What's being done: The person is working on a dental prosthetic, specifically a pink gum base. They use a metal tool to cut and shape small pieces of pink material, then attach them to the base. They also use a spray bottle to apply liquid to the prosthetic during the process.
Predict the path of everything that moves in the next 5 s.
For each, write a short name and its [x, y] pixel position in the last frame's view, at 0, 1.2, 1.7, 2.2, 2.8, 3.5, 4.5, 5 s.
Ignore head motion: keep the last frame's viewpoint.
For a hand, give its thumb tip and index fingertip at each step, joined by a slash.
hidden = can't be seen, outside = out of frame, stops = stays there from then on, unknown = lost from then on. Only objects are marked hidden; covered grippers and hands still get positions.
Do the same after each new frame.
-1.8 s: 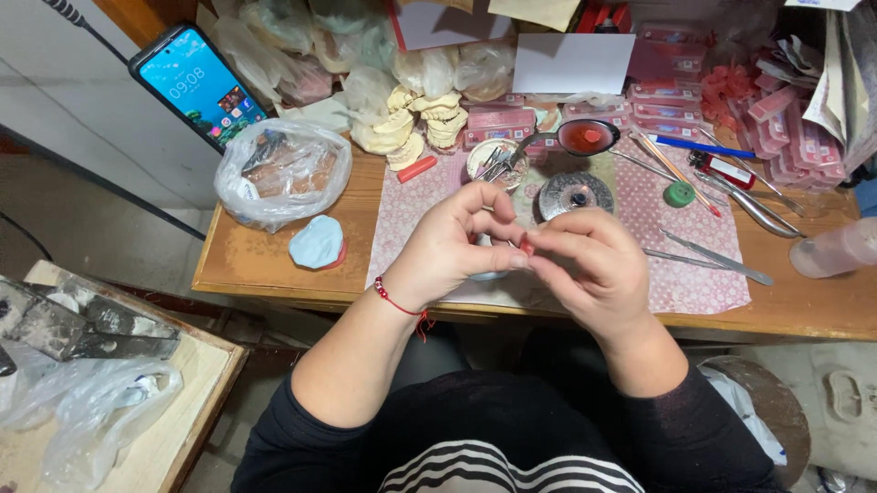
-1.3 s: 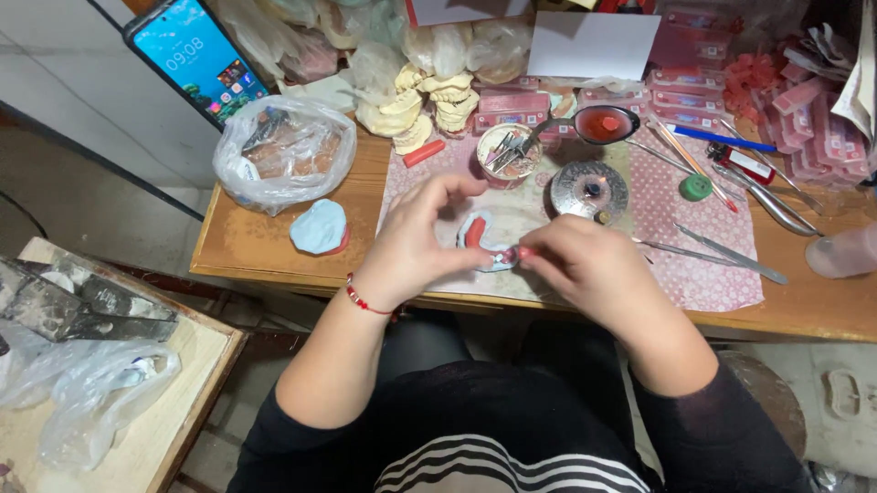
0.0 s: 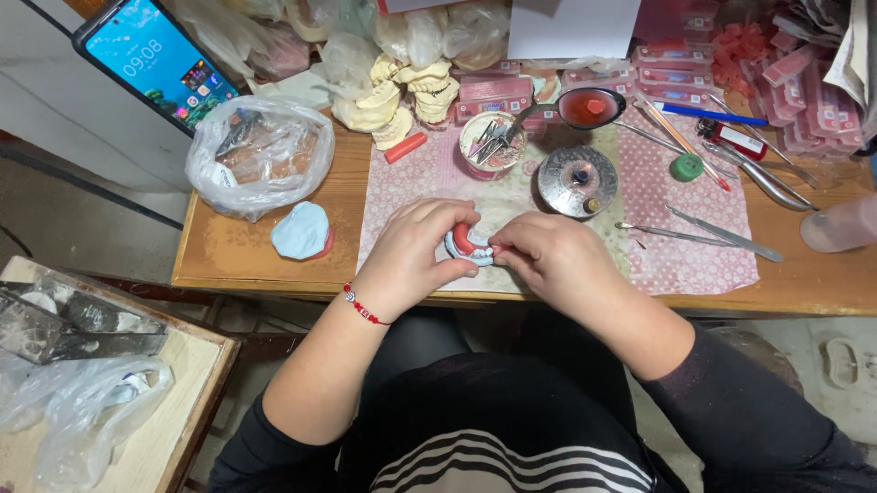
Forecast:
red wax stick: [404, 147] [404, 147] [404, 147] [420, 146] [640, 245] [692, 253] stops
small red wax chunk: [495, 251] [502, 251] [575, 249] [595, 247] stops
flat metal scalpel: [728, 236] [728, 236] [728, 236] [728, 236] [771, 236] [747, 237] [731, 261] [718, 262]
left hand: [477, 271]/[480, 217] [475, 274]/[477, 202] [474, 280]/[475, 196] [420, 154]/[405, 150] [626, 253]/[625, 240] [672, 262]/[673, 248] [673, 256]/[665, 251] [679, 256]/[673, 250]
right hand: [495, 255]/[499, 249] [495, 258]/[496, 243] [570, 257]/[576, 246] [685, 241]/[688, 231] [753, 249]/[730, 231] [732, 253]/[735, 232] [726, 299]/[705, 269] [726, 299]/[707, 270]

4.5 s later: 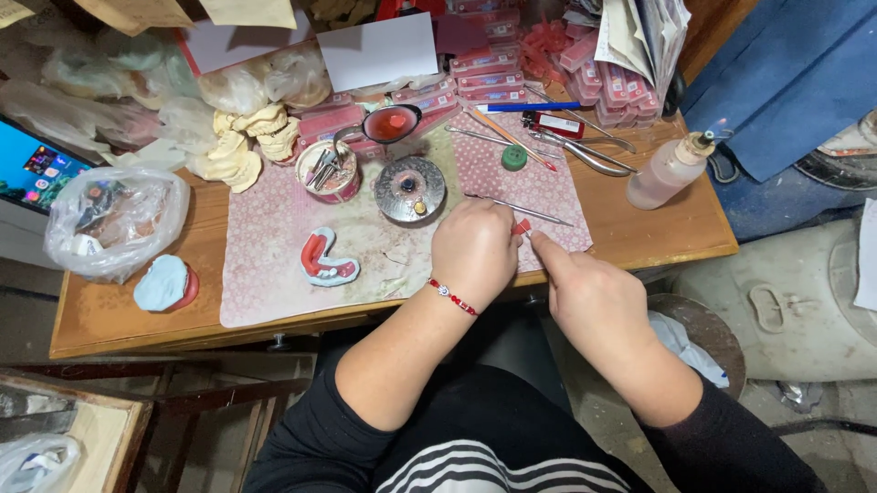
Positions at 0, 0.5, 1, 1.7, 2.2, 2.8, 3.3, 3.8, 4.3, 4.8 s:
red wax stick: [521, 227] [524, 228] [247, 165] [257, 185] stops
tiny red wax slice: hidden hidden [526, 223] [487, 266] [458, 298] hidden hidden [422, 183] [419, 191] hidden
flat metal scalpel: [530, 234] [531, 237] [549, 243] [609, 208] [583, 199] stops
left hand: [514, 240]/[504, 236] [517, 238]/[508, 234] [256, 180]/[254, 173] [441, 282]/[449, 262] [448, 296]/[457, 286] [427, 292]/[438, 282] [413, 286]/[429, 281] [334, 301]/[310, 249] [314, 290]/[294, 227] [317, 290]/[297, 224]
right hand: [559, 270]/[537, 246] [555, 270]/[539, 247] [571, 254]/[575, 240] [500, 249]/[498, 239] [443, 306]/[441, 286] [413, 292]/[409, 278] [393, 288]/[386, 276] [409, 193]/[411, 185] [404, 202]/[402, 187] [339, 274]/[341, 264]

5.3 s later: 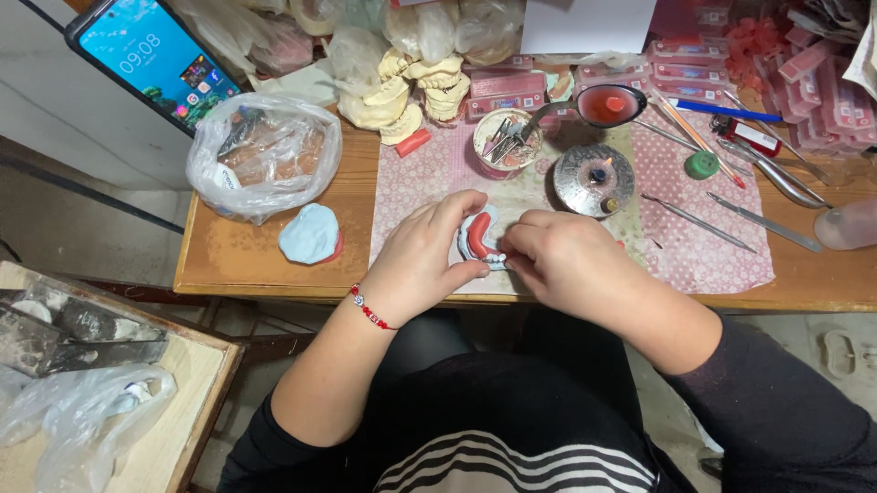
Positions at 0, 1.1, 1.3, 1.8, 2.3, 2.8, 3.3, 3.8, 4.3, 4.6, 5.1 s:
light blue dental cast with red wax rim and teeth: [480, 240] [483, 244] [483, 246] [481, 245] [480, 248] [488, 251] [502, 246] [550, 251] [550, 251] [550, 251] [497, 245]
small red wax chunk: [621, 245] [621, 245] [621, 245] [621, 245] [621, 245] [621, 245] [605, 254] [595, 264] [584, 257] [614, 169] [610, 167]
left hand: [484, 273]/[483, 198] [483, 273]/[478, 200] [483, 272]/[479, 200] [483, 272]/[478, 204] [484, 274]/[479, 206] [482, 274]/[475, 208] [480, 273]/[478, 204] [554, 280]/[562, 241] [587, 265]/[589, 242] [506, 257]/[492, 189] [483, 277]/[482, 199]
right hand: [508, 265]/[514, 256] [512, 248]/[512, 252] [507, 247]/[510, 248] [508, 253]/[511, 252] [510, 253]/[510, 254] [644, 225]/[640, 217] [611, 259]/[609, 245] [606, 265]/[590, 261] [584, 260]/[587, 243] [615, 178]/[624, 162] [611, 176]/[622, 156]

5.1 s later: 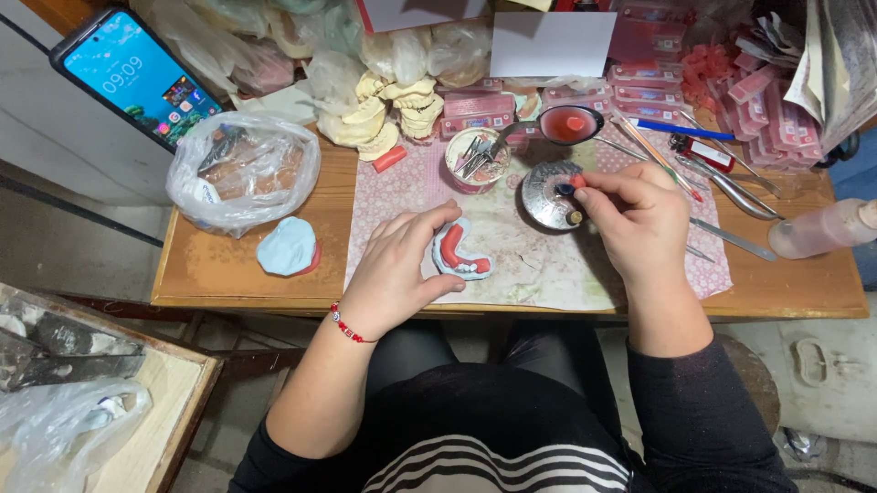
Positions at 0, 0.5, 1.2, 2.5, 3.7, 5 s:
light blue dental cast with red wax rim and teeth: [459, 252] [460, 256] [455, 258] [455, 253] [465, 253] [455, 205]
small red wax chunk: [577, 181] [588, 180] [486, 267] [484, 267] [490, 267] [480, 191]
translucent squeeze bottle with nozzle: [822, 230] [822, 230] [822, 230] [822, 230] [822, 230] [522, 241]
left hand: [459, 287]/[456, 212] [461, 289]/[454, 222] [465, 282]/[456, 223] [462, 282]/[453, 221] [455, 296]/[460, 198] [464, 245]/[436, 169]
right hand: [578, 190]/[587, 171] [589, 191]/[597, 174] [492, 274]/[491, 261] [486, 274]/[480, 260] [505, 277]/[498, 236] [489, 270]/[533, 218]

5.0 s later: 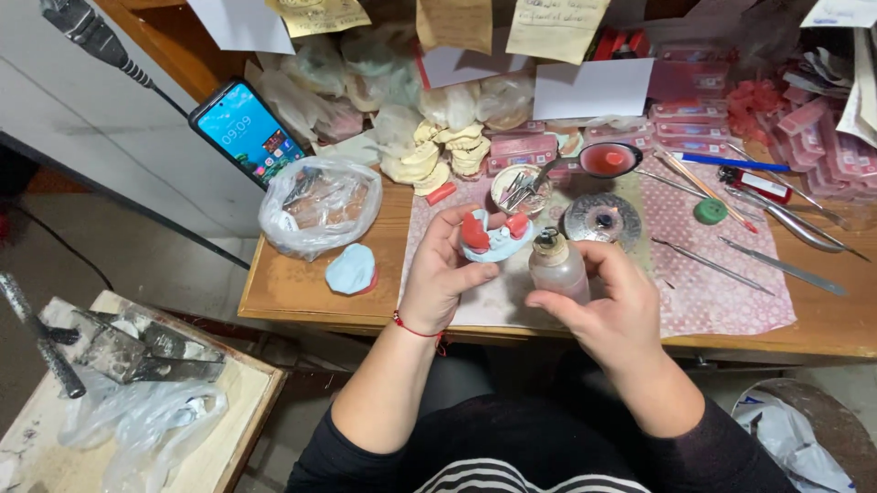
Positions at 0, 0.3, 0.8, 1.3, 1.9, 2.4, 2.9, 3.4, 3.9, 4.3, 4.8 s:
light blue dental cast with red wax rim and teeth: [495, 236] [497, 236] [498, 238] [498, 239] [481, 229] [458, 228] stops
small red wax chunk: [518, 223] [521, 226] [521, 227] [521, 227] [507, 213] [478, 203] [473, 203] [467, 202] [469, 201] stops
translucent squeeze bottle with nozzle: [558, 270] [565, 270] [562, 275] [561, 276] [566, 281] [514, 279] [512, 275] [499, 280] [499, 279] [506, 276] [517, 274]
left hand: [502, 272]/[479, 205] [502, 274]/[481, 206] [503, 275]/[483, 207] [502, 278]/[484, 208] [497, 266]/[457, 205] [493, 254]/[423, 208] [499, 248]/[431, 215] [493, 245]/[429, 222] [495, 246]/[433, 223] [499, 246]/[435, 222] [502, 250]/[434, 216]
right hand: [526, 296]/[567, 248] [534, 289]/[579, 250] [534, 292]/[578, 256] [534, 295]/[577, 255] [539, 310]/[595, 252] [496, 297]/[537, 258] [498, 289]/[536, 257] [486, 296]/[523, 260] [485, 295]/[520, 263] [493, 295]/[529, 254] [503, 293]/[540, 251]

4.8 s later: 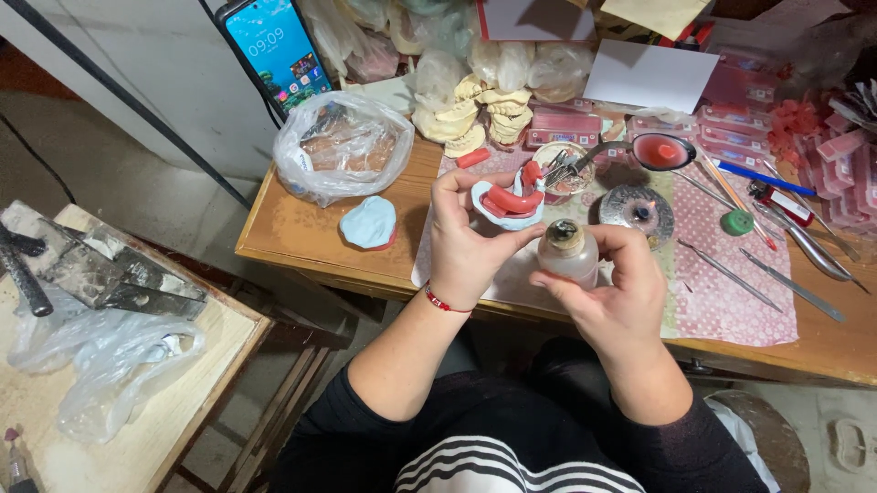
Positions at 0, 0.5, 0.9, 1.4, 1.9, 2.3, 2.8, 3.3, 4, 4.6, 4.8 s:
light blue dental cast with red wax rim and teeth: [507, 199] [509, 200] [509, 200] [510, 200] [516, 197] [508, 199] [496, 192] [424, 196] [258, 216] [254, 222] [249, 225]
light blue dental cast with flat base and red wax block: [367, 223] [367, 223] [367, 223] [367, 223] [367, 223] [367, 223] [367, 223] [367, 223] [355, 229] [507, 244] [517, 239]
small red wax chunk: [530, 173] [536, 174] [537, 174] [538, 174] [540, 174] [535, 175] [526, 170] [452, 169] [278, 186] [274, 193] [272, 196]
translucent squeeze bottle with nozzle: [567, 255] [581, 252] [595, 251] [583, 257] [552, 251] [647, 266] outside hidden hidden hidden hidden
left hand: [547, 228]/[480, 180] [547, 232]/[478, 181] [547, 234]/[480, 182] [550, 235]/[482, 183] [541, 227]/[487, 187] [541, 231]/[479, 180] [519, 225]/[472, 170] [444, 225]/[386, 178] [286, 238]/[225, 205] [277, 247]/[227, 212] [275, 251]/[223, 215]
right hand: [537, 273]/[586, 236] [555, 271]/[606, 231] [565, 276]/[624, 229] [548, 284]/[610, 233] [515, 274]/[568, 229] [613, 286]/[674, 247] outside unknown

